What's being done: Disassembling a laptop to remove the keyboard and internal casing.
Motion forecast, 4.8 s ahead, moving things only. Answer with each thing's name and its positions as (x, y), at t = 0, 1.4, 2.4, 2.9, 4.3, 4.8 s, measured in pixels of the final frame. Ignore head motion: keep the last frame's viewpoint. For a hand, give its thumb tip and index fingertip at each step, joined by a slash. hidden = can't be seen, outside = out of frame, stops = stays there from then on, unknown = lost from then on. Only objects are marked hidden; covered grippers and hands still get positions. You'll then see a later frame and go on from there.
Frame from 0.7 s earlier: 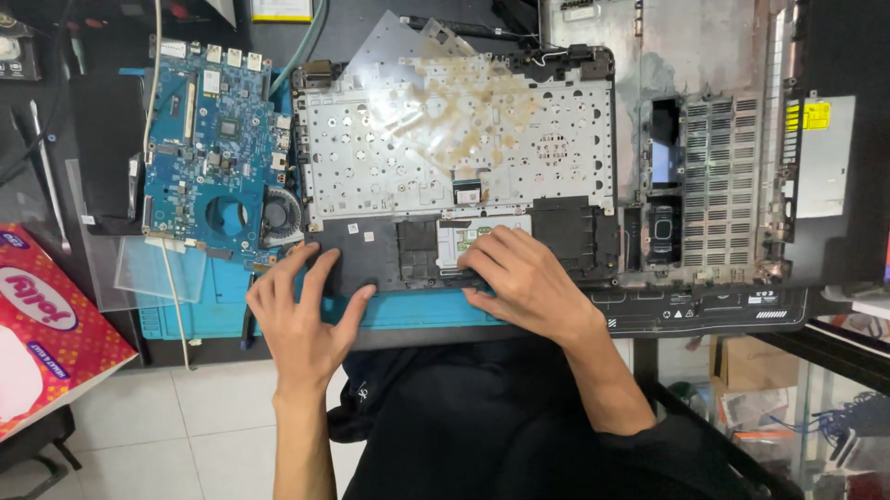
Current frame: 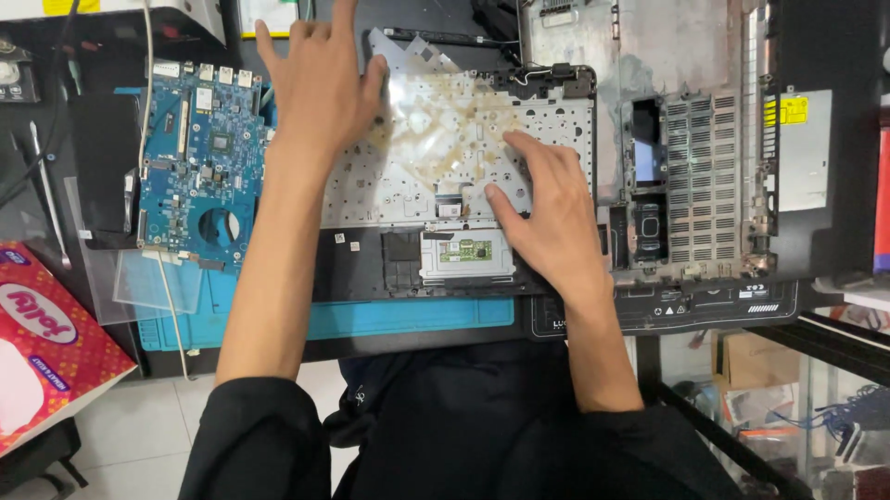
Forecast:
laptop palmrest with metal keyboard backplate: (437, 186) (437, 186) (437, 186) (438, 195) (394, 163) (443, 207)
clear plastic sheet with glue stains: (434, 118) (392, 160) (384, 163) stops
left hand: (377, 58)/outside (303, 138)/(288, 123) (333, 178)/(316, 127) (416, 311)/(430, 251) (372, 191)/(331, 132) (432, 288)/(439, 255)
right hand: (493, 188)/(514, 133) (477, 201)/(487, 152) (532, 213)/(547, 157) (565, 193)/(603, 134) (636, 107)/(650, 71) (617, 239)/(627, 224)

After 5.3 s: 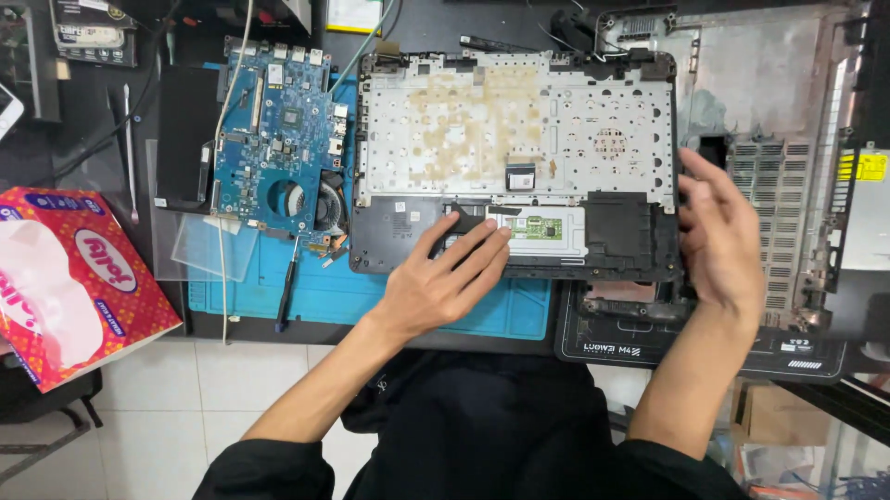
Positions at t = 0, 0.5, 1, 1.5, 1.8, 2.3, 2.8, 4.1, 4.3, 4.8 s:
laptop palmrest with metal keyboard backplate: (515, 164) (509, 169) (504, 166) (527, 159) (546, 132) (510, 150) (480, 158) (471, 178) stops
laptop bottom casing with vents: (716, 164) (716, 164) (716, 164) (701, 149) (708, 154) (749, 161) (801, 136) stops
left hand: (488, 265)/(499, 250) (478, 277)/(488, 260) (469, 283)/(484, 261) (475, 266)/(488, 248) (456, 231)/(468, 213) (436, 236)/(452, 222) (445, 272)/(456, 259) (432, 312)/(447, 291) stops
right hand: (706, 185)/(700, 149) (635, 220)/(666, 165) (667, 199)/(675, 171) (826, 185)/(842, 172) (827, 187)/(839, 181) (866, 192)/(883, 179) (855, 181)/(882, 171) (608, 120)/(629, 76) (606, 123)/(627, 80) (636, 123)/(636, 90)

